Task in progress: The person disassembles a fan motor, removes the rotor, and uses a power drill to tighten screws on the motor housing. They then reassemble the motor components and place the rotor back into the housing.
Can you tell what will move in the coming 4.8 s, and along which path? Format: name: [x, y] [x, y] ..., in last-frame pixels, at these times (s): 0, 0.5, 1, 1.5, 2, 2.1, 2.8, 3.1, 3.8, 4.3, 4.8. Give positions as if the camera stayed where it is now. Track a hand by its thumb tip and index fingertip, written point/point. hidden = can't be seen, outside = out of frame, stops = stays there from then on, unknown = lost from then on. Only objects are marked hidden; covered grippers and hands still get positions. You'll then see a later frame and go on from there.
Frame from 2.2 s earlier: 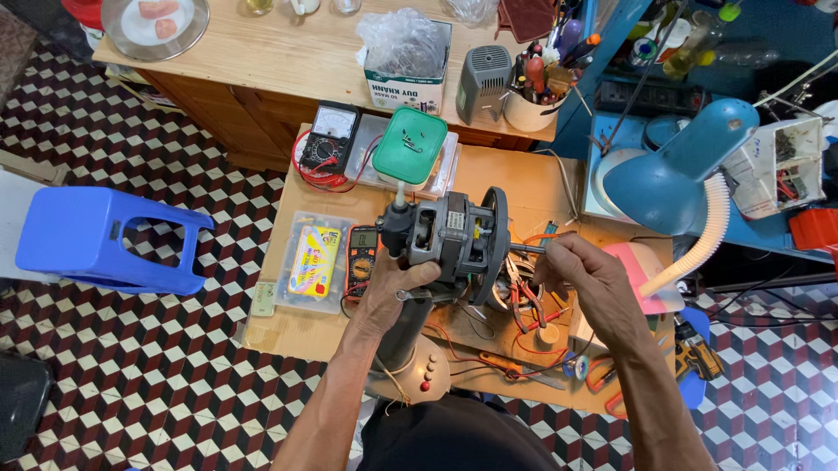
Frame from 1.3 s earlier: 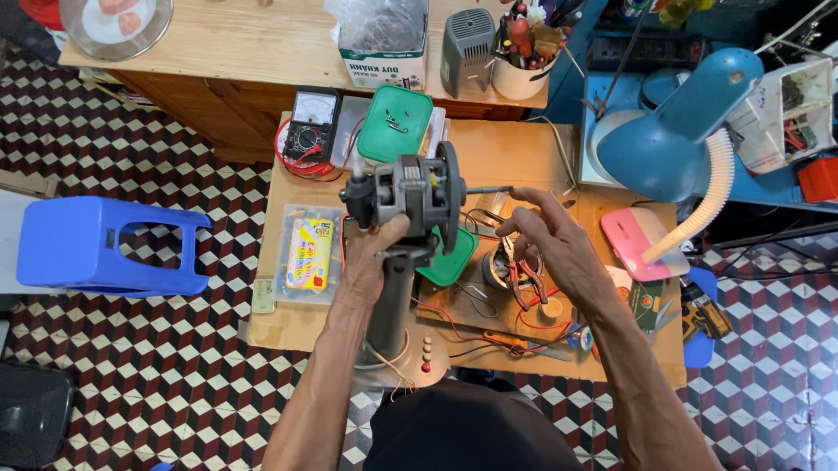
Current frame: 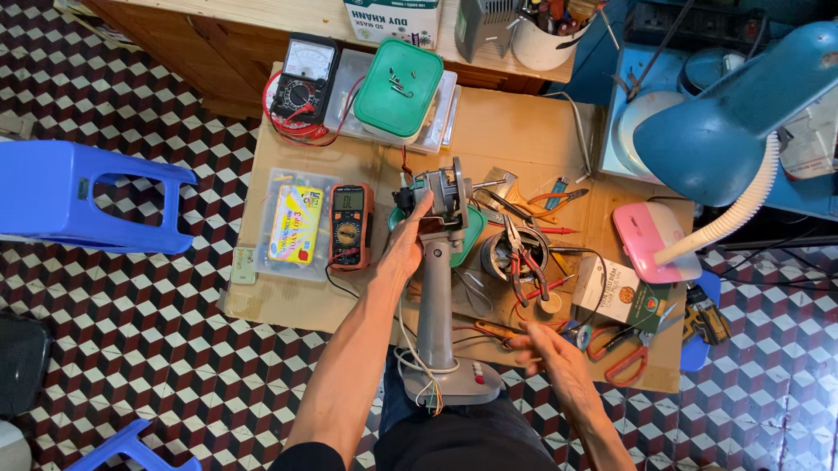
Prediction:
grey fan body with exposed motor: [437, 249] [420, 252] [445, 256] [456, 258] [474, 261] [480, 263] stops
round can holding pliers: [513, 256] [513, 256] [513, 256] [519, 252] [524, 254] [526, 255] [532, 249] stops
left hand: [425, 199]/[438, 205] [397, 212]/[397, 218] [442, 225]/[410, 215] [457, 232]/[423, 221] [470, 238]/[431, 230] [476, 242]/[435, 236] [420, 275]/[452, 262] [425, 287]/[454, 275] [317, 324]/[321, 310] [343, 323]/[356, 318] [350, 310]/[367, 308]
right hand: [538, 327]/[521, 325] [574, 281]/[515, 275] [518, 296]/[495, 298] [503, 277]/[561, 239] [509, 279]/[550, 227] [514, 280]/[554, 229] [611, 283]/[564, 261] [551, 296]/[524, 278] [396, 345]/[405, 326] [384, 345]/[393, 312] [424, 342]/[432, 324]

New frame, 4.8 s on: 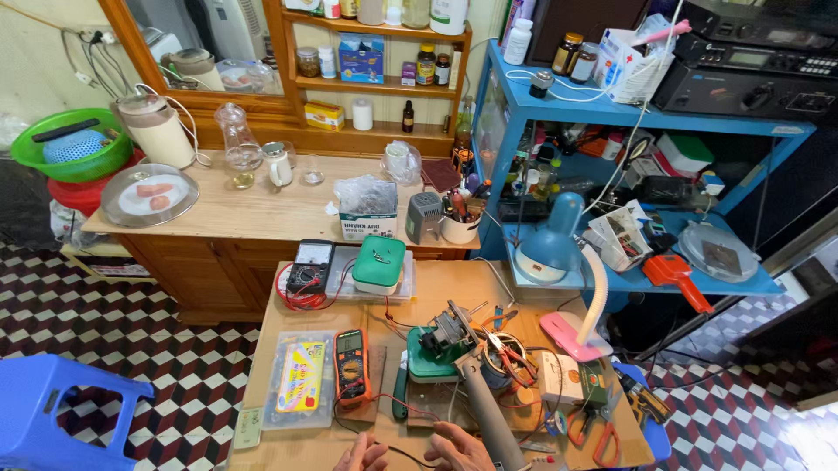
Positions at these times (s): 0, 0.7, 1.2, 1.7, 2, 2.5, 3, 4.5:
small crumpled white tissue: [331, 208] [331, 208] [331, 208] [331, 208] [336, 207] [288, 243] [229, 371] [427, 459]
left hand: [363, 423]/[374, 428] [256, 376]/[270, 382] [228, 300]/[242, 306] [314, 209]/[318, 204] [329, 202]/[333, 202] [275, 223]/[280, 234] [207, 346]/[212, 371] [417, 457]/[433, 470]
right hand: [435, 433]/[436, 425] [291, 376]/[291, 380] [260, 324]/[249, 334] [313, 318]/[305, 325] [316, 324]/[310, 331] [291, 239]/[292, 241] [223, 359]/[244, 349] outside/[413, 469]

